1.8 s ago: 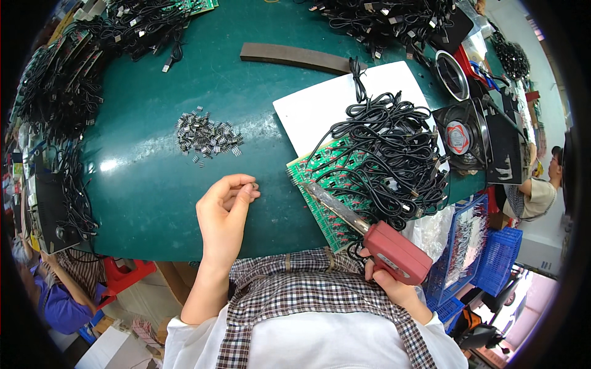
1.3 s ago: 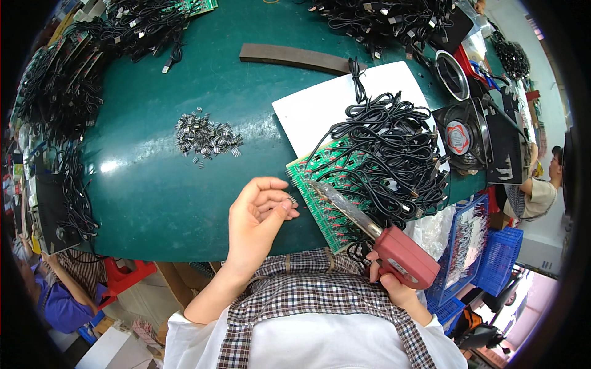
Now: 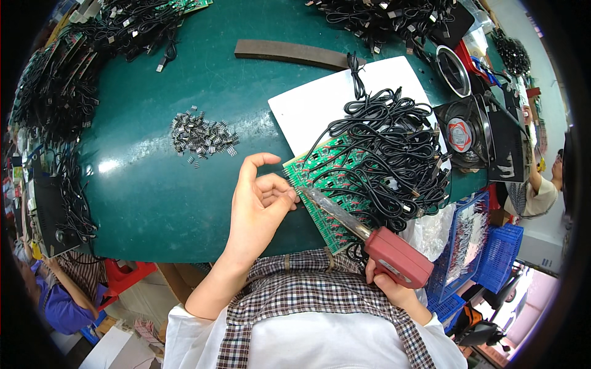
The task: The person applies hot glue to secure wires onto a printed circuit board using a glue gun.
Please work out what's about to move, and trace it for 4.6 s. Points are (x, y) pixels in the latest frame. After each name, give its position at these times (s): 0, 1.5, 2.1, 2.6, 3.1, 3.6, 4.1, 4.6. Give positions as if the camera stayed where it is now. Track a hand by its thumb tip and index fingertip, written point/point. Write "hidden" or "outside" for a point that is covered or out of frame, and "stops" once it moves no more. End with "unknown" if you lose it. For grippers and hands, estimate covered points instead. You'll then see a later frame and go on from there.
red soldering gun: (380, 243) (382, 245) (393, 247) (391, 248) stops
small three-pin component: (195, 164) (195, 164) (195, 164) (199, 164) (301, 205) stops
left hand: (294, 192)/(278, 161) (293, 192)/(277, 161) (200, 172)/(186, 160) (195, 172)/(195, 163) (295, 208)/(292, 181) (297, 203)/(284, 173) stops
right hand: (365, 277)/(374, 238) (369, 280)/(377, 240) (385, 281)/(379, 250) (381, 284)/(379, 246) (383, 285)/(380, 245) (377, 284)/(379, 242) (369, 282)/(376, 248) (369, 283)/(377, 250)

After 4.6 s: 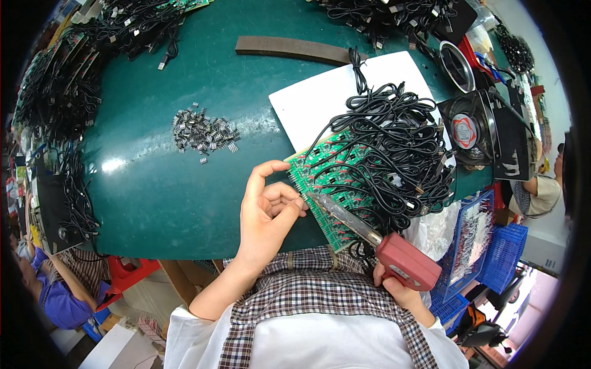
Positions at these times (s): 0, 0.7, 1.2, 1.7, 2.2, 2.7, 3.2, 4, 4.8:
red soldering gun: (391, 247) (391, 250) (392, 250) (391, 252) (386, 251) (432, 261) (492, 214) (402, 261) (392, 255)
small three-pin component: (203, 160) (203, 160) (202, 160) (201, 160) (200, 162) (193, 153) (245, 195) (305, 206) (309, 204)
left hand: (298, 200)/(285, 167) (298, 199)/(283, 168) (236, 177)/(220, 150) (203, 164)/(200, 157) (200, 163)/(198, 160) (193, 158)/(194, 150) (236, 190)/(236, 182) (302, 209)/(289, 183) (303, 206)/(289, 182)
right hand: (372, 281)/(381, 249) (374, 284)/(381, 250) (378, 285)/(382, 245) (373, 283)/(383, 252) (371, 285)/(381, 249) (416, 300)/(407, 263) (477, 232)/(484, 225) (389, 296)/(387, 258) (370, 285)/(380, 255)

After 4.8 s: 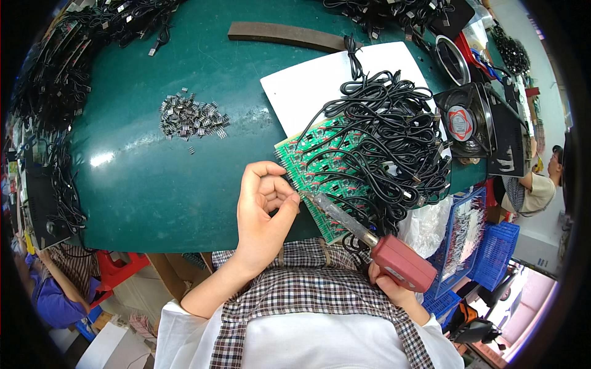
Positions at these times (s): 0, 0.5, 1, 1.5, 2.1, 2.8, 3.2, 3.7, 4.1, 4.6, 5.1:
small three-pin component: (191, 150) (191, 150) (191, 150) (191, 150) (189, 153) (302, 208) (304, 205) (305, 204) (305, 204) (305, 204) hidden
left hand: (295, 195)/(280, 170) (294, 195)/(278, 170) (295, 195)/(276, 173) (284, 193)/(270, 169) (194, 155)/(190, 148) (296, 208)/(287, 199) stops
right hand: (364, 280)/(374, 249) (367, 281)/(376, 248) (367, 283)/(374, 253) (375, 281)/(375, 254) (383, 284)/(381, 246) (385, 288)/(376, 256) (383, 286)/(374, 259) (375, 287)/(379, 246) (372, 286)/(379, 246) stops

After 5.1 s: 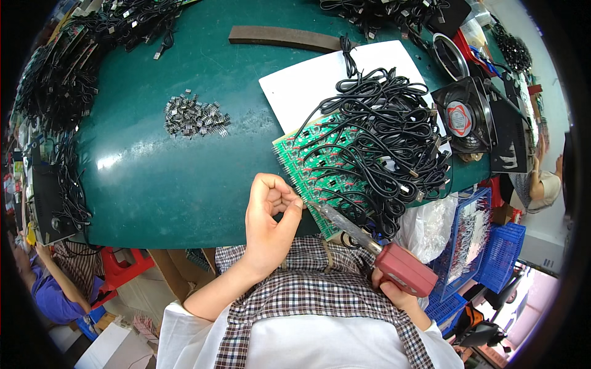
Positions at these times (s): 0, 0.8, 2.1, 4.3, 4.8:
small three-pin component: hidden hidden (236, 183) (308, 210) (310, 210)
right hand: (370, 285)/(377, 256) (382, 286)/(379, 255) (386, 286)/(385, 249) (372, 289)/(380, 259) (378, 290)/(382, 257)

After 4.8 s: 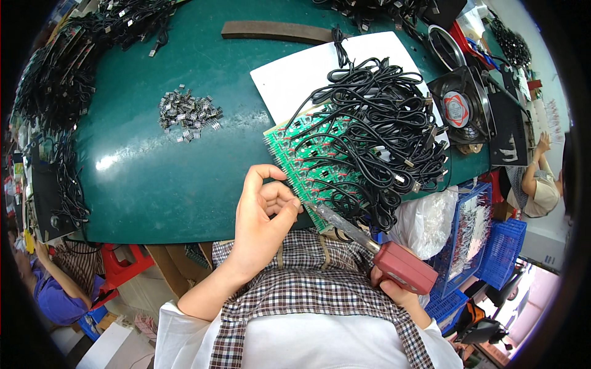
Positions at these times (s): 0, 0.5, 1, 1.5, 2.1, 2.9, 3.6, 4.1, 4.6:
red soldering gun: (388, 255) (402, 256) (440, 265) (498, 206) hidden hidden hidden hidden hidden
small three-pin component: hidden hidden (183, 139) (173, 152) hidden hidden hidden hidden hidden
left hand: (296, 201)/(282, 177) (219, 172)/(205, 152) (180, 146)/(176, 137) (170, 153)/(170, 152) (255, 176)/(258, 165) (269, 156)/(271, 146) (272, 152)/(272, 140) (272, 168)/(264, 147) (271, 175)/(265, 159)
right hand: (375, 285)/(379, 251) (386, 290)/(381, 259) (423, 292)/(419, 262) (482, 216)/(493, 207) (473, 170)/(468, 156) (500, 201)/(492, 177) unknown

